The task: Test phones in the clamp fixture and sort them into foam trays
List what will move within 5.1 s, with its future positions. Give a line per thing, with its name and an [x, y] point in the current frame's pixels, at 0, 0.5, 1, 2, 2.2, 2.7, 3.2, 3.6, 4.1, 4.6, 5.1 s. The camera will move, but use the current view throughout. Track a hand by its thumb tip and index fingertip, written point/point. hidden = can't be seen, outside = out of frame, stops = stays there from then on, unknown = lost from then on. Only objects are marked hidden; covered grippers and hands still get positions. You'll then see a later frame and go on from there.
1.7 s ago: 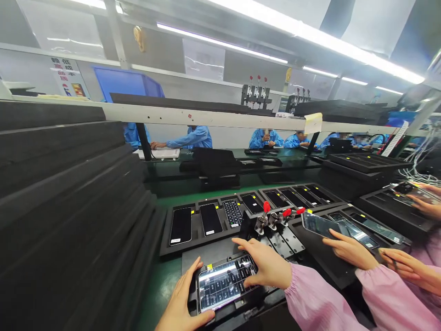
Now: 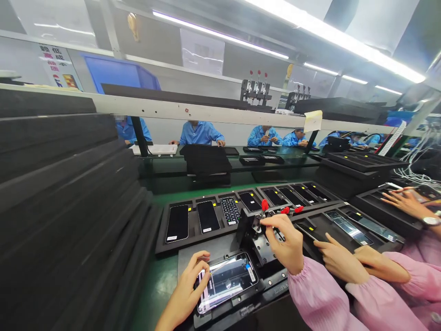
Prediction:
smartphone with yellow sticker: [226, 282] [228, 281] [238, 275] stops
black sliding phone holder: [227, 291] [230, 290] [241, 285] stops
red-handled toggle clamp lever: [265, 205] [265, 204] [266, 203] [261, 234] stops
left hand: [210, 270]/[210, 279] [206, 279]/[208, 286] [225, 272]/[225, 279] [220, 259]/[224, 248] [219, 260]/[223, 247] [220, 260]/[225, 248] [220, 259]/[224, 248] [221, 258]/[224, 250] stops
right hand: [269, 225]/[262, 224] [262, 203]/[263, 194] [263, 202]/[263, 197] [226, 314]/[230, 291] [219, 319]/[225, 291] [235, 307]/[236, 288] [253, 303]/[249, 300] [284, 260]/[281, 257] [274, 235]/[273, 227] [264, 230]/[263, 217] [262, 230]/[261, 217]

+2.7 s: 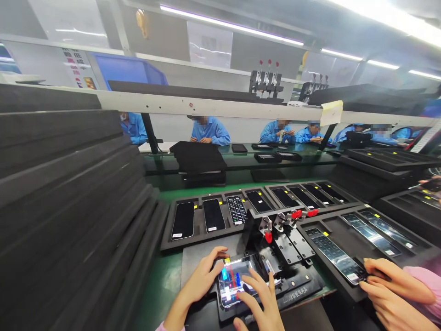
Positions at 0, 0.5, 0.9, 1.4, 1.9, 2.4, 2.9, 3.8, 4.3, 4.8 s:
smartphone with yellow sticker: [241, 280] [241, 280] [241, 280] [241, 280] [241, 280] [241, 280] [241, 280] [243, 282] [244, 280] [263, 274]
black sliding phone holder: [243, 291] [243, 291] [243, 291] [243, 291] [243, 291] [243, 291] [243, 291] [246, 292] [248, 291] [268, 286]
red-handled toggle clamp lever: [268, 237] [268, 237] [268, 237] [268, 237] [268, 238] [268, 236] [268, 237] [270, 237] [275, 208] [275, 208]
left hand: [224, 263]/[229, 250] [224, 261]/[229, 250] [225, 260]/[229, 251] [225, 260]/[229, 253] [225, 261]/[230, 255] [225, 261]/[230, 254] [225, 263]/[230, 255] [229, 312]/[228, 255] [224, 323]/[227, 256] [256, 315]/[251, 258]
right hand: [239, 315]/[240, 295] [258, 313]/[254, 310] [294, 270]/[291, 266] [283, 241]/[283, 232] [272, 234]/[271, 220] [270, 234]/[269, 219] [270, 234]/[269, 219] [267, 235]/[269, 216] [291, 228]/[295, 214] [295, 220]/[295, 207]

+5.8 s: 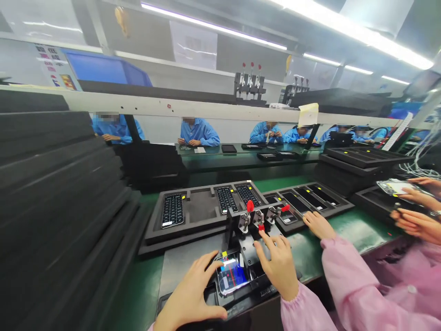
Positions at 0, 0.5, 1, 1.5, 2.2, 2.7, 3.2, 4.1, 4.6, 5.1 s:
smartphone with yellow sticker: [239, 272] [236, 272] [236, 272] [236, 272] [236, 272] [236, 272] [236, 272] [252, 266] stops
black sliding phone holder: [243, 282] [240, 281] [240, 281] [240, 281] [240, 281] [240, 281] [241, 282] [256, 276] stops
red-handled toggle clamp lever: [262, 229] [261, 231] [261, 231] [261, 231] [263, 229] [261, 230] [271, 213] stops
red-handled toggle clamp lever: [285, 209] [285, 209] [285, 209] [285, 209] [285, 209] [285, 209] [287, 209] [274, 226] stops
left hand: [224, 326]/[225, 263] [203, 226]/[206, 220] [189, 238]/[185, 223] [179, 241]/[168, 220] [170, 215]/[159, 206] [170, 207]/[160, 200] [224, 321]/[219, 245] [225, 276]/[220, 239] [171, 209]/[161, 202] [172, 210]/[161, 201]
right hand: [261, 247]/[261, 234] [275, 253]/[273, 249] unknown

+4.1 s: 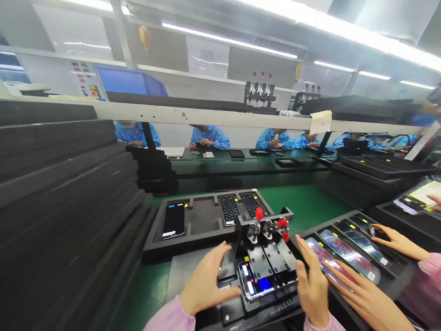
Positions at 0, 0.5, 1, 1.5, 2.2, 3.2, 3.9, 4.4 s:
smartphone with yellow sticker: [262, 279] [260, 279] [260, 279] [260, 279] [261, 279] [226, 291] [191, 304] [197, 301]
black sliding phone holder: [265, 290] [263, 288] [263, 288] [263, 288] [265, 291] [227, 301] [188, 314] [188, 314]
red-handled toggle clamp lever: [286, 236] [286, 236] [286, 236] [285, 236] [286, 234] [300, 221] stops
left hand: [233, 286]/[229, 246] [180, 212]/[171, 204] [181, 214]/[171, 203] [206, 243]/[200, 224] [255, 321]/[246, 257] [199, 328]/[205, 268] [179, 226]/[169, 213] [182, 215]/[175, 212]

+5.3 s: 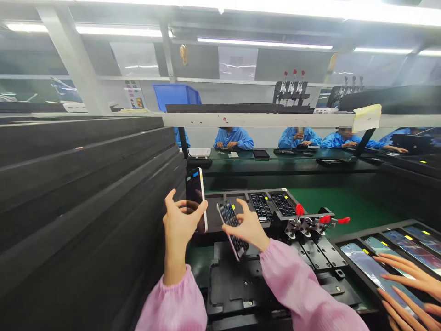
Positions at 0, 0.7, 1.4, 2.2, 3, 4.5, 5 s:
smartphone with yellow sticker: [233, 230] [215, 212] stops
smartphone with yellow sticker: [196, 200] [206, 258] [239, 278] [272, 276] [270, 275] hidden hidden
black sliding phone holder: [240, 285] [240, 285] [240, 285] [276, 286] [276, 283] hidden hidden
red-handled toggle clamp lever: [300, 210] [300, 210] [300, 210] [300, 209] [297, 241] [294, 238] [294, 238]
left hand: [205, 202]/[177, 191] [218, 261]/[183, 242] [211, 261]/[213, 252] [254, 256]/[256, 259] [254, 261]/[255, 257] [264, 213]/[273, 206] [258, 203]/[263, 196]
right hand: [225, 228]/[236, 201] [217, 206]/[223, 202] [241, 277]/[231, 264] [292, 208]/[294, 200] [302, 261]/[302, 239] unknown

